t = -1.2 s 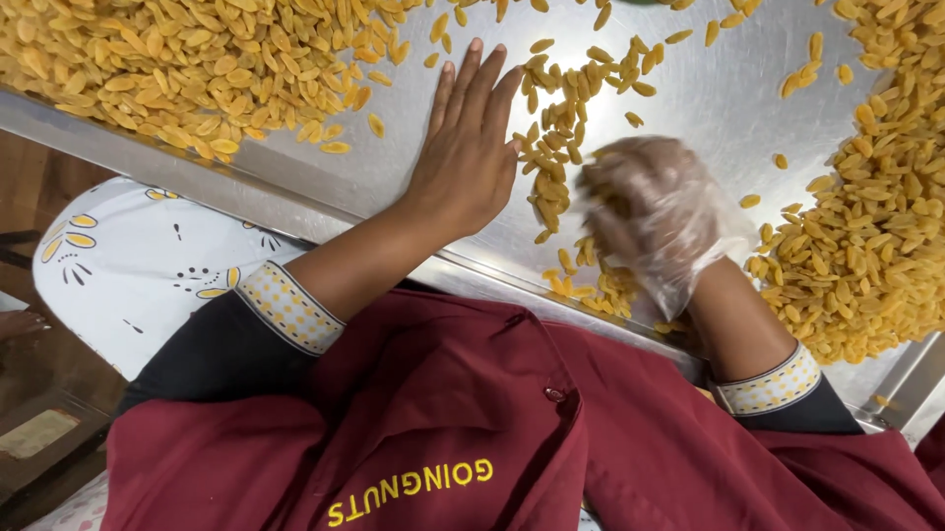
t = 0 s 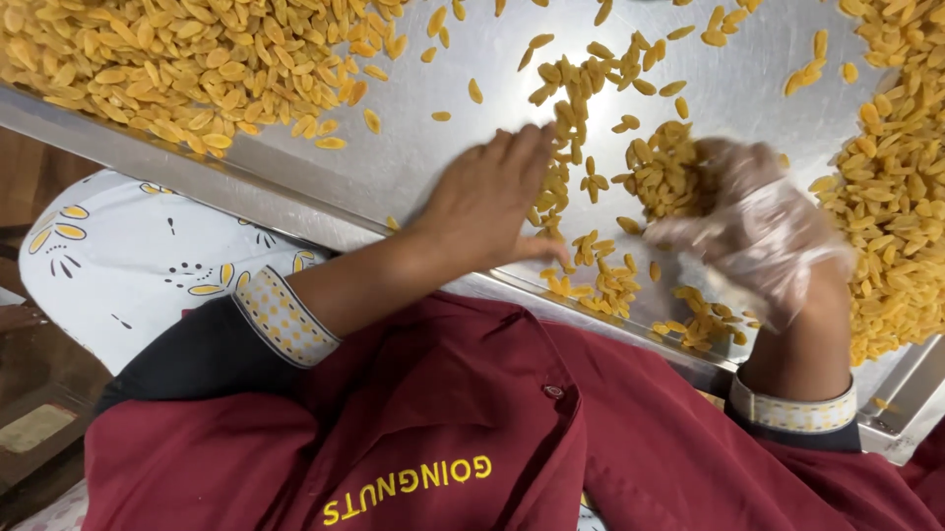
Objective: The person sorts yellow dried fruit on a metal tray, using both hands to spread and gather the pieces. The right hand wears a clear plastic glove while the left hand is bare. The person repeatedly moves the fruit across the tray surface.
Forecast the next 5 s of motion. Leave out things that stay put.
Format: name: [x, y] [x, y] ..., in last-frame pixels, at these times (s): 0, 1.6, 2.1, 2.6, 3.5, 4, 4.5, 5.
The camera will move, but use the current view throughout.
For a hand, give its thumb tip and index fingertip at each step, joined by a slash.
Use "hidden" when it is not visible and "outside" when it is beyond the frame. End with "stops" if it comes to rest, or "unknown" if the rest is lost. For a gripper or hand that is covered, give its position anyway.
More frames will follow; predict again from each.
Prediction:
bunch of yellow raisins: [657, 174] [666, 186] [591, 204] [736, 194] [797, 218] hidden hidden hidden
left hand: [571, 260]/[551, 129] [475, 82]/[483, 38] [436, 78]/[443, 17] [439, 75]/[444, 28] [454, 72]/[461, 29] [515, 85]/[506, 46] [577, 213]/[599, 202] [583, 194]/[600, 165]
right hand: [655, 219]/[676, 158] [737, 153]/[721, 148] [486, 155]/[477, 119] [694, 238]/[744, 249] [787, 198]/[869, 90] [714, 194]/[783, 159] [488, 27]/outside outside

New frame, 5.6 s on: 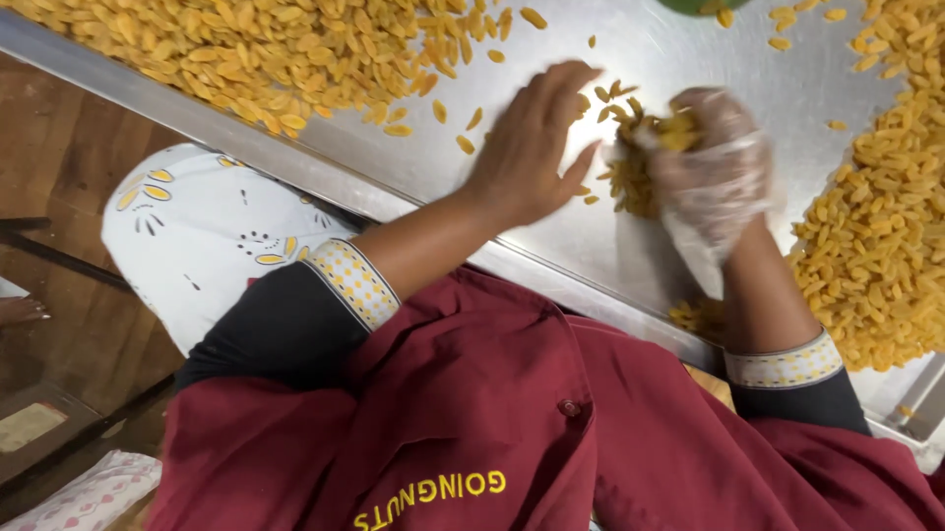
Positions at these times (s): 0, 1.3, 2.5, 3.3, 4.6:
bunch of yellow raisins: [647, 148] [651, 174] [677, 185] [669, 172] [656, 191]
left hand: [593, 140]/[599, 78] [574, 156]/[645, 123] [556, 140]/[531, 62] [617, 188]/[656, 153] [582, 175]/[597, 106]
right hand: [651, 114]/[674, 102] [729, 155]/[743, 131] [830, 122]/[825, 107] [696, 194]/[734, 134] [792, 140]/[794, 125]

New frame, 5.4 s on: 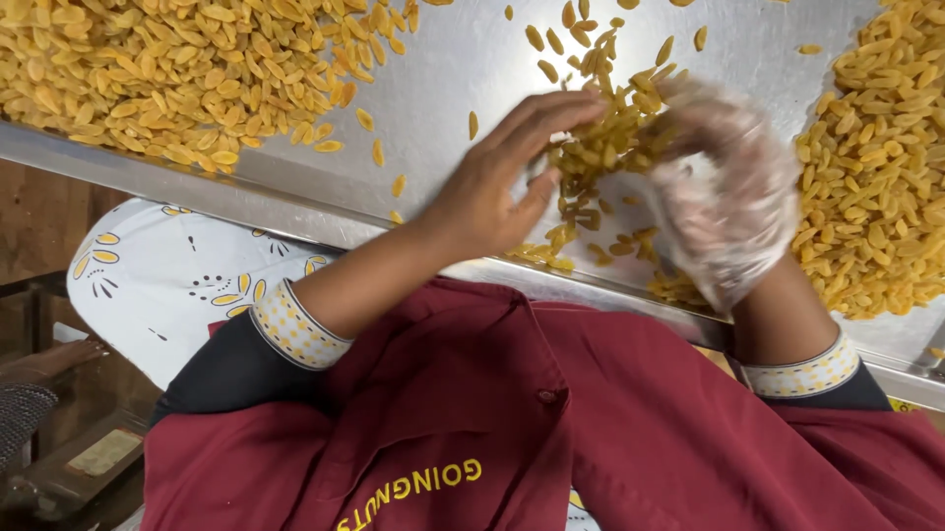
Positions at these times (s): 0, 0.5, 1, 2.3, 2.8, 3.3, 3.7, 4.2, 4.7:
bunch of yellow raisins: [613, 140] [593, 151] [658, 134] [580, 181] [602, 134] [653, 103] [676, 156] [795, 188] [870, 242]
left hand: [544, 170]/[590, 107] [475, 75]/[479, 39] [479, 77]/[472, 43] [563, 215]/[582, 142] [472, 60]/[470, 27] [460, 58]/[471, 42] [474, 56]/[479, 38] [479, 57]/[481, 46] [479, 59]/[480, 48]
right hand: [648, 165]/[671, 107] [589, 135]/[602, 51] [627, 123]/[615, 126] [632, 150]/[627, 107] [596, 147]/[620, 84] [621, 67]/outside [621, 155]/[653, 84] [707, 180]/[754, 111] [848, 217]/[863, 211]

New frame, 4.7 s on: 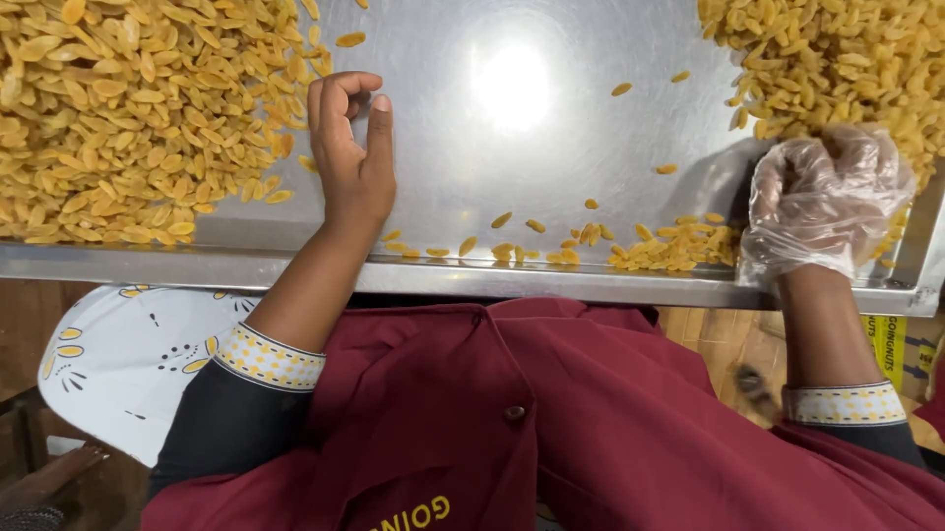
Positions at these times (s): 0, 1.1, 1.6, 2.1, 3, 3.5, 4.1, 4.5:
bunch of yellow raisins: [805, 184] [763, 171] hidden hidden hidden hidden hidden hidden
bunch of yellow raisins: hidden hidden hidden [176, 121] [349, 152] [458, 171] [492, 183] [506, 153]
left hand: [377, 100]/[380, 87] [381, 105]/[393, 103] [311, 74]/[271, 31] [236, 75]/[224, 74] unknown
right hand: [779, 164]/[792, 155] [845, 103]/[814, 117] [524, 181]/[522, 107] [530, 184]/[520, 110] [533, 179]/[519, 110] [536, 123]/[534, 89] [507, 222]/[487, 129] [596, 116]/[595, 83]

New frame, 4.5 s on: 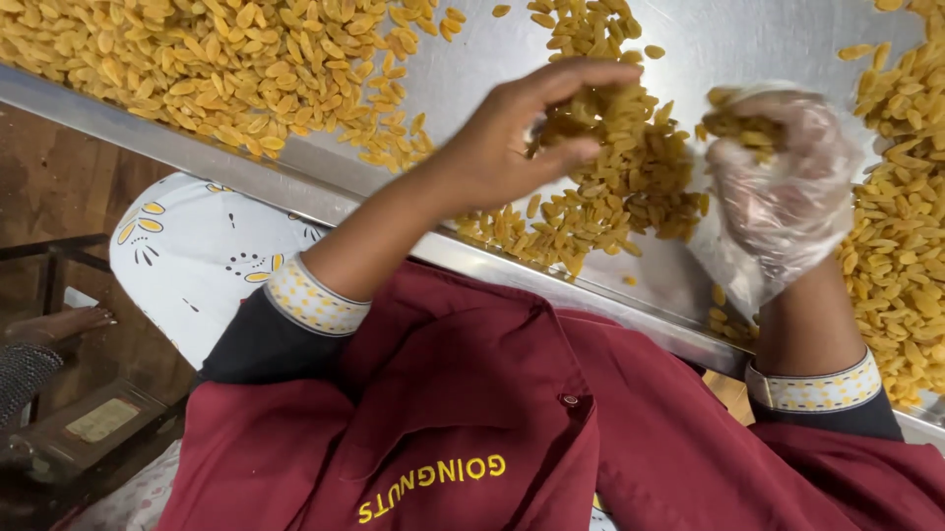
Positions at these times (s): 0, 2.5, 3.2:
left hand: [597, 143]/[628, 80] [601, 29]/outside [643, 54]/[660, 31]
right hand: [714, 148]/[728, 115] [684, 120]/[677, 90] [649, 140]/[690, 72]

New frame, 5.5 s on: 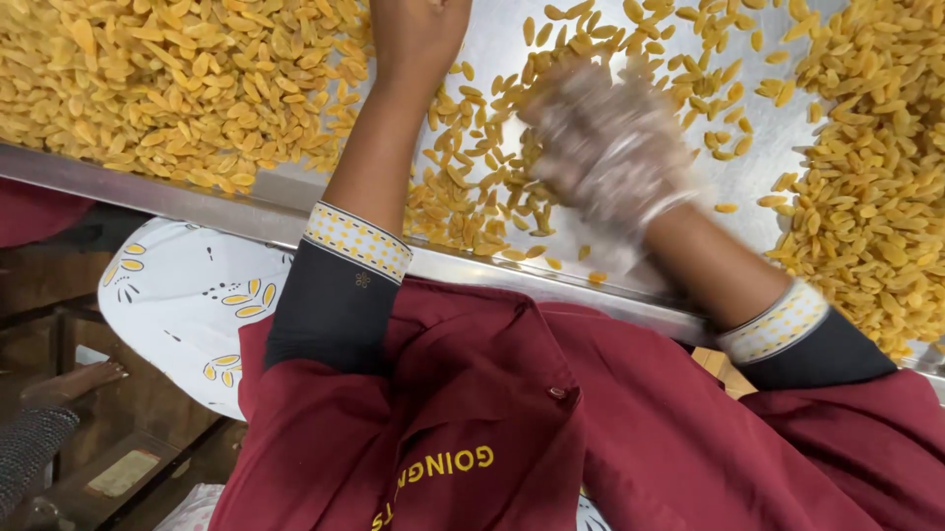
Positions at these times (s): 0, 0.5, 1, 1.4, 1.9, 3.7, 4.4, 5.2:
bunch of yellow raisins: [561, 125] [596, 96] [581, 132] [636, 135] [594, 138] [647, 161] [599, 164] [583, 170]
left hand: [471, 96]/[460, 80] [460, 99]/[447, 79] [479, 44]/[461, 16] [478, 32]/[459, 0] [548, 202]/[570, 101] [510, 29]/[494, 7] [593, 182]/[616, 143] [525, 234]/[566, 122]
right hand: [607, 99]/[564, 75] [614, 119]/[660, 20] [601, 109]/[603, 100] [729, 65]/[713, 52] [603, 214]/[618, 124] [742, 76]/[780, 38] [609, 214]/[623, 114] [619, 254]/[624, 206]

